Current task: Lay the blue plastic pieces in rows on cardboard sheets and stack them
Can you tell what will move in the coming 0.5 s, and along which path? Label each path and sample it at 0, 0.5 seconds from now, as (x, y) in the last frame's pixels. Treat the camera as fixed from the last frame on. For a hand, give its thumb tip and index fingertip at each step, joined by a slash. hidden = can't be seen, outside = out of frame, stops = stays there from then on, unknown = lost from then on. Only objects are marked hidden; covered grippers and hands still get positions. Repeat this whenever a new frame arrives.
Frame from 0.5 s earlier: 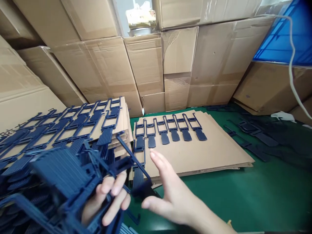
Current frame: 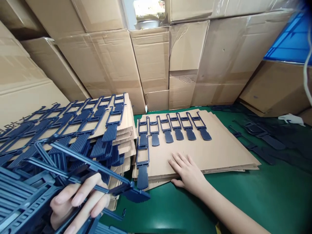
stack of cardboard sheets: (195, 172) (197, 164)
right hand: (173, 180)/(168, 161) (176, 174)/(173, 150)

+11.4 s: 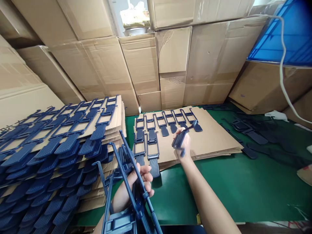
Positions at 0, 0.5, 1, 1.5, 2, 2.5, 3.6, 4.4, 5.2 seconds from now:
bunch of blue plastic pieces: (128, 198) (129, 194) (130, 188) (131, 189) (135, 193) (146, 192) (142, 194) (143, 193) (146, 191)
blue plastic piece with ribbed paddle: hidden (166, 141) (170, 144) (168, 147) stops
blue plastic piece with ribbed paddle: hidden hidden hidden hidden hidden (156, 173) (180, 141) (177, 136) (180, 143)
left hand: (142, 162)/(150, 168) (142, 161)/(149, 165) (144, 159)/(152, 163) (147, 161)/(153, 163) (149, 161)/(154, 160) (153, 163)/(154, 155) (153, 171)/(154, 156) (155, 169)/(156, 158) (153, 158)/(157, 151)

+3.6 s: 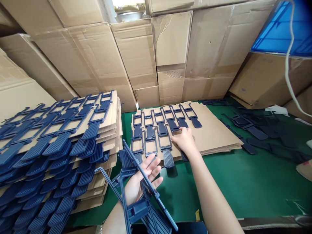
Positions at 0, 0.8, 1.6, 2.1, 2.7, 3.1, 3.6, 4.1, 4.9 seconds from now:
bunch of blue plastic pieces: (139, 195) (140, 194) (144, 191) (145, 195) (144, 201) (144, 201) (149, 200) stops
blue plastic piece with ribbed paddle: hidden hidden (159, 175) (176, 140) (186, 133) (186, 134) (199, 138) (193, 141) (191, 140)
left hand: (151, 171)/(151, 155) (153, 169)/(153, 157) (151, 157)/(155, 149) (155, 163)/(156, 152) (158, 169)/(162, 161) (160, 171)/(163, 164) (163, 172)/(167, 168) (165, 172)/(169, 169) (164, 171)/(169, 170)
right hand: (172, 137)/(180, 130) (173, 136)/(177, 133) (157, 166)/(154, 171) (178, 128)/(174, 131) (186, 126)/(183, 129) (187, 126)/(184, 129) (203, 132)/(201, 130) (196, 135)/(196, 135) (195, 135)/(192, 130)

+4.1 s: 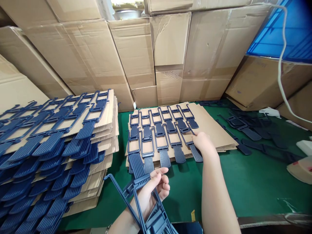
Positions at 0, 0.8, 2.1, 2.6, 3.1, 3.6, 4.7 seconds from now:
bunch of blue plastic pieces: (145, 201) (145, 202) (139, 179) hidden hidden hidden hidden
blue plastic piece with ribbed paddle: hidden hidden (136, 167) (190, 167) (173, 147) (209, 130) (211, 140)
blue plastic piece with ribbed paddle: hidden hidden (146, 187) (135, 188) (142, 197) (138, 204) (134, 200)
left hand: (161, 173)/(166, 170) (160, 172)/(165, 171) (148, 150)/(148, 141) (147, 156)/(151, 147) (161, 167)/(167, 170) (159, 172)/(168, 175) (153, 168)/(159, 171)
right hand: (193, 136)/(193, 136) (192, 136)/(189, 130) (148, 171)/(155, 176) (179, 138)/(170, 160) (170, 138)/(161, 140) (207, 124)/(206, 128) (212, 135)/(212, 132)

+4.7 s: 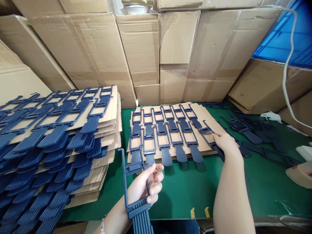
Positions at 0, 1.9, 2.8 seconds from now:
blue plastic piece with ribbed paddle: (212, 140) (205, 141) (210, 144)
blue plastic piece with ribbed paddle: (136, 195) (247, 135) (251, 140)
left hand: (155, 165)/(162, 168) (130, 162)/(129, 147) (131, 156)/(123, 146)
right hand: (213, 135)/(213, 133) (248, 137)/(254, 133) (229, 135)/(229, 139)

